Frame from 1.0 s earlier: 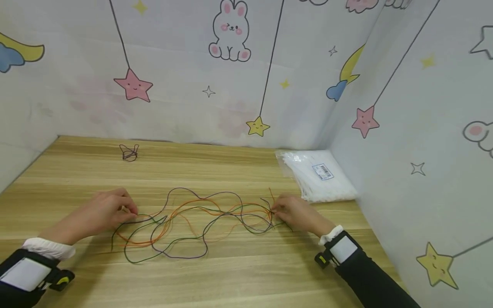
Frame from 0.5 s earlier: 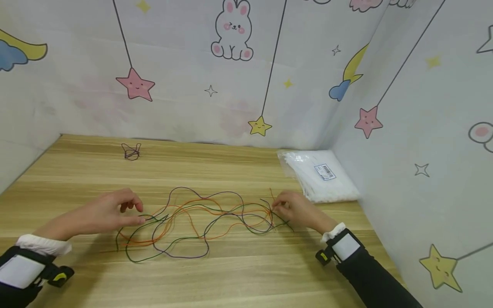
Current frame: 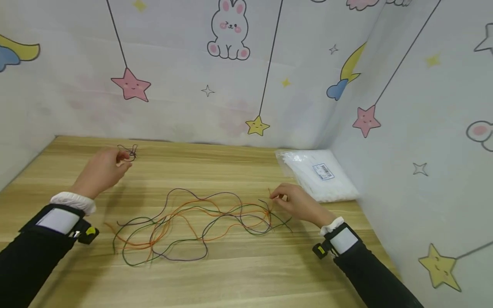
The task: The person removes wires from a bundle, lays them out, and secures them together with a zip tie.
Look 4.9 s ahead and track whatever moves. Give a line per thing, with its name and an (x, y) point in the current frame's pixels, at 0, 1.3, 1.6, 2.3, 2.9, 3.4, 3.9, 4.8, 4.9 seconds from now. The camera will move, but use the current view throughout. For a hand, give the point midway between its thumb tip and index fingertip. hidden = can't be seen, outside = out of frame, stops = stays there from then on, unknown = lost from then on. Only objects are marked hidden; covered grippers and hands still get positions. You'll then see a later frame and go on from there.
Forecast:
purple wire: (130, 154) (201, 150) (213, 161) (208, 158) (209, 167) (206, 163) (208, 179) (213, 183) (213, 184)
left hand: (129, 162) (193, 146) (208, 154) (183, 138) (179, 139) (149, 142) unknown
right hand: (267, 199) (224, 162) (215, 150) (231, 173) (251, 163) (264, 181) (275, 184) (278, 184) (279, 184)

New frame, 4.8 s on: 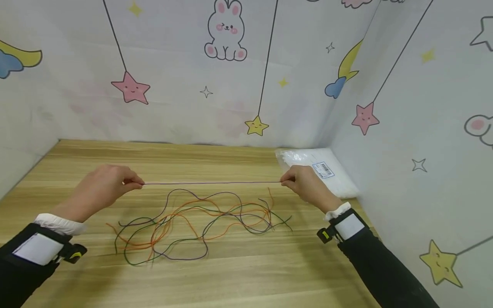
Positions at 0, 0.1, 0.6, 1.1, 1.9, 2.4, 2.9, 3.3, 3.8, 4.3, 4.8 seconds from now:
purple wire: (212, 183) (212, 183) (211, 186) (209, 192) (205, 200) (205, 201) (204, 205) (203, 208) (201, 210) stops
left hand: (140, 186) (139, 187) (134, 191) (129, 197) (124, 206) (123, 207) (121, 210) (121, 216) (126, 220) (126, 215) (127, 208)
right hand: (277, 183) (278, 183) (282, 184) (283, 189) (281, 197) (281, 198) (281, 202) (279, 204) (271, 208) (270, 196) (295, 188)

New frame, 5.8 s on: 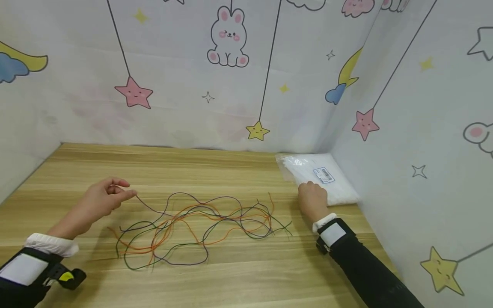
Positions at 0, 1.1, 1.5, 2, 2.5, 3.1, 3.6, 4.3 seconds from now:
bunch of colored wires: (198, 224) (198, 224) (198, 224) (198, 224) (198, 224) (198, 224) (198, 224) (214, 223)
white zip tie: hidden hidden hidden hidden (313, 193) (283, 184) (259, 211) (238, 237)
left hand: (133, 188) (272, 179) (286, 182) (287, 188) (292, 187) (264, 186) (240, 222) (218, 187)
right hand: (299, 193) (299, 190) (299, 192) (301, 195) (321, 199) (295, 186) (260, 210) (240, 240)

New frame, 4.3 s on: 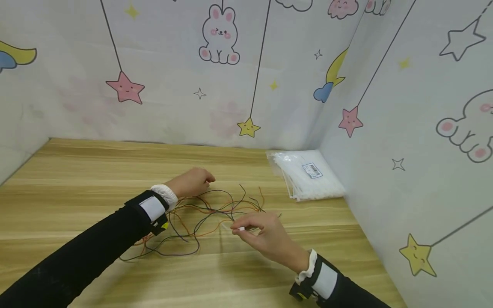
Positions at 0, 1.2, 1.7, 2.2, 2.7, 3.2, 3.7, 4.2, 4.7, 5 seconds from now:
white zip tie: (228, 227) (216, 210) (216, 205) (215, 204) (219, 201) (222, 201) (223, 202) (223, 203) stops
left hand: (210, 182) (212, 192) (213, 189) (212, 185) (220, 179) (222, 188) (222, 190) (224, 192) stops
right hand: (230, 230) (214, 223) (215, 220) (213, 219) (216, 203) (219, 194) (219, 196) (222, 195) stops

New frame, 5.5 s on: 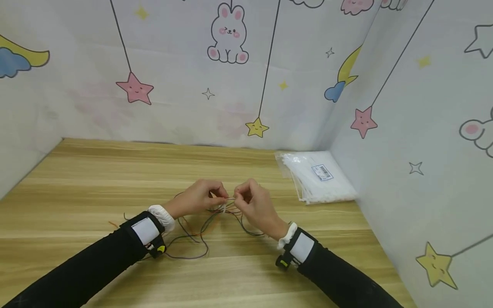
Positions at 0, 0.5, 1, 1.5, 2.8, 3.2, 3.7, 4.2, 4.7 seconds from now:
bunch of colored wires: (220, 209) (216, 203) (221, 201) (223, 200) (215, 199) (214, 200) (214, 199) (211, 197) (211, 203)
white zip tie: (226, 204) (224, 209) (223, 212) (225, 223) (222, 215) (221, 221) (231, 220) (228, 221) (228, 231)
left hand: (224, 200) (215, 200) (220, 199) (222, 200) (212, 200) (212, 200) (214, 198) (210, 200) (209, 204)
right hand: (235, 195) (230, 212) (225, 224) (222, 193) (235, 204) (229, 202) (216, 207) (214, 217) (213, 228)

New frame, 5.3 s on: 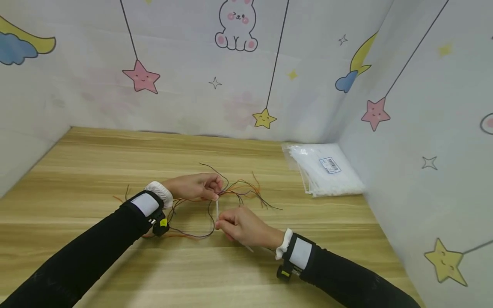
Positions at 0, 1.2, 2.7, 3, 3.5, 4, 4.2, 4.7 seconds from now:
bunch of colored wires: (219, 195) (219, 189) (215, 171) (217, 173) (214, 174) (210, 177) (208, 178) (203, 181)
white zip tie: (219, 222) (231, 224) (213, 203) (216, 203) (213, 203) (209, 203) (206, 207) (200, 207)
left hand: (216, 194) (219, 190) (176, 171) (166, 171) (160, 176) (155, 175) (153, 174) (144, 176)
right hand: (215, 227) (220, 184) (259, 177) (262, 178) (257, 178) (260, 180) stops

